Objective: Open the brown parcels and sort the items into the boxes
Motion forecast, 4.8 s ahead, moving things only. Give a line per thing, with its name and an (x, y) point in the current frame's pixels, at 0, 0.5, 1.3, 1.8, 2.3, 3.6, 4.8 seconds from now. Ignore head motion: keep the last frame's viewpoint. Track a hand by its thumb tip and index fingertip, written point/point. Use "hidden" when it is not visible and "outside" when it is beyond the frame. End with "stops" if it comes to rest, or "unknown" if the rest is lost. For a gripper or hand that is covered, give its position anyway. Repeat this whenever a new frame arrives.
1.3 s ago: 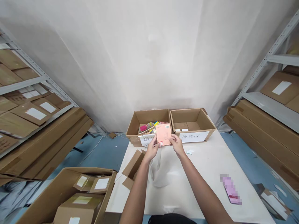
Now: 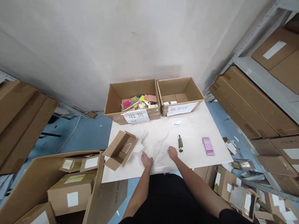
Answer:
white foam wrap sheet: (156, 149) (158, 151) (128, 144) (135, 144) (165, 135) hidden hidden
small open cardboard box: (121, 149) (121, 149) (128, 152) (132, 150) (159, 143) outside hidden
left hand: (153, 157)/(146, 150) (160, 152)/(160, 146) (125, 165)/(125, 158) (128, 165)/(130, 163) (154, 161)/(157, 160) outside outside/(50, 216)
right hand: (168, 150)/(167, 149) (158, 146)/(158, 147) (120, 150)/(123, 149) (133, 160)/(130, 152) (164, 163)/(163, 161) outside (81, 212)/(71, 203)

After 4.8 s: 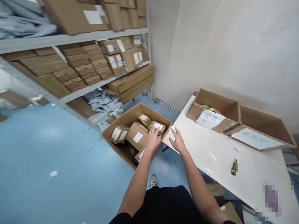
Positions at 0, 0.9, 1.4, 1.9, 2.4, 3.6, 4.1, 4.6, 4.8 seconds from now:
small taped brown parcel with white label: (158, 128) (157, 125) (156, 129) (155, 129) (170, 124) hidden (208, 143) stops
yellow and black utility knife: (235, 167) (235, 167) (235, 167) (235, 167) (235, 167) (235, 167) (232, 162) (219, 138) (215, 138)
left hand: (160, 136)/(159, 127) (157, 129)/(155, 125) (163, 131)/(157, 129) (153, 128)/(150, 123) (167, 128)/(169, 122) unknown
right hand: (171, 138)/(171, 129) (160, 125)/(159, 121) (162, 131)/(161, 127) (158, 126)/(155, 122) (174, 130)/(173, 124) (237, 163)/(239, 154) (231, 164)/(232, 164) (220, 143)/(220, 138) (216, 142)/(216, 137)

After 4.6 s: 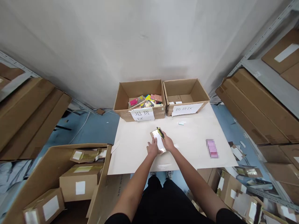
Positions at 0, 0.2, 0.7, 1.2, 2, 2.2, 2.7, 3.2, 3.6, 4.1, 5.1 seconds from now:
yellow and black utility knife: (161, 133) (158, 136) (168, 156) (180, 156) (177, 146) (177, 148) (181, 146) (174, 131) (174, 145) (174, 145) (176, 149)
left hand: (162, 152)/(157, 139) (162, 152)/(158, 139) (160, 151)/(158, 139) (164, 153)/(169, 143) (169, 148)/(166, 138) (168, 148)/(166, 139) (162, 145)/(161, 135) (160, 148)/(159, 142) (159, 148)/(161, 137) (159, 148)/(158, 139) (158, 148)/(158, 139)
right hand: (163, 139)/(163, 132) (160, 140)/(159, 133) (171, 161)/(167, 152) (179, 158)/(181, 156) (176, 146)/(177, 149) (176, 149)/(177, 153) (177, 147)/(179, 149) (170, 133)/(174, 133) (168, 148)/(173, 146) (170, 139)/(172, 141) (171, 145)/(175, 148)

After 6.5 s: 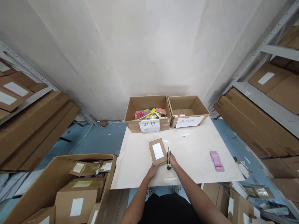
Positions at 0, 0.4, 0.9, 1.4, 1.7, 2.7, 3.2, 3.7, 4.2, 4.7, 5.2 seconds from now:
small taped brown parcel with white label: (158, 152) (145, 155) (146, 154) (145, 155) (146, 155) (151, 154) (152, 153) (152, 152) (152, 155) (153, 152) (153, 152)
yellow and black utility knife: (169, 159) (153, 162) (144, 149) (145, 156) (146, 160) (166, 158) (166, 162) (161, 157) (162, 159) (169, 152) (167, 157)
right hand: (168, 151)/(167, 155) (154, 155)/(154, 158) (145, 149)/(147, 150) (144, 155)/(145, 150) (148, 164)/(149, 160) (166, 153)/(167, 157) (165, 156)/(166, 162) (157, 155)/(162, 157) (157, 160)/(163, 160) (169, 146)/(169, 151) (166, 150)/(167, 157)

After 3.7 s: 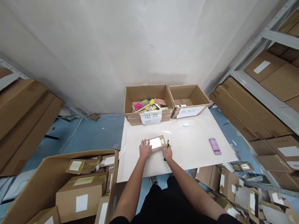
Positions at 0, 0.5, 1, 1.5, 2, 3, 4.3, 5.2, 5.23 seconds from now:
small taped brown parcel with white label: (156, 144) (156, 146) (157, 144) (156, 144) (156, 144) (158, 143) (162, 145) (161, 148) (161, 148)
yellow and black utility knife: (167, 148) (168, 150) (174, 143) (172, 148) (174, 150) (184, 144) stops
left hand: (150, 145)/(148, 140) (153, 150)/(158, 142) (157, 149)/(156, 142) (158, 149)/(157, 142) (158, 149)/(157, 142) (157, 145)/(152, 140) (154, 148)/(155, 140) (160, 162)/(158, 155) (159, 163)/(158, 156)
right hand: (161, 146)/(165, 147) (162, 151)/(167, 150) (172, 137)/(172, 142) (169, 141)/(170, 147) (169, 143)/(172, 149) (177, 144)/(179, 141) (170, 146)/(171, 140) (168, 146)/(165, 140) (168, 146)/(165, 140)

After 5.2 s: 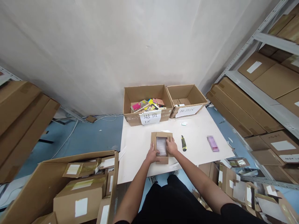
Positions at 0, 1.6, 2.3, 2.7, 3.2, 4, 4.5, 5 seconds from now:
small taped brown parcel with white label: (162, 147) (155, 144) (138, 145) stops
white foam wrap sheet: (161, 147) (153, 149) (161, 144) (161, 143) (165, 139) (158, 145) (157, 142) (157, 142)
pink card pack with blue picture: hidden hidden (162, 146) (162, 145) (164, 143) (172, 143) (173, 138) (166, 136)
left hand: (160, 163)/(159, 155) (154, 159)/(155, 155) (135, 160)/(136, 156) (148, 159)/(152, 154) (169, 152)/(170, 148) (153, 155)/(152, 150) (166, 152)/(169, 148) (163, 137)/(163, 133)
right hand: (168, 146)/(165, 139) (154, 149)/(152, 145) (164, 143)/(164, 134) (166, 152)/(165, 144) (177, 152)/(178, 145) (177, 155)/(175, 148) (176, 139)/(175, 140) (171, 140)/(173, 138)

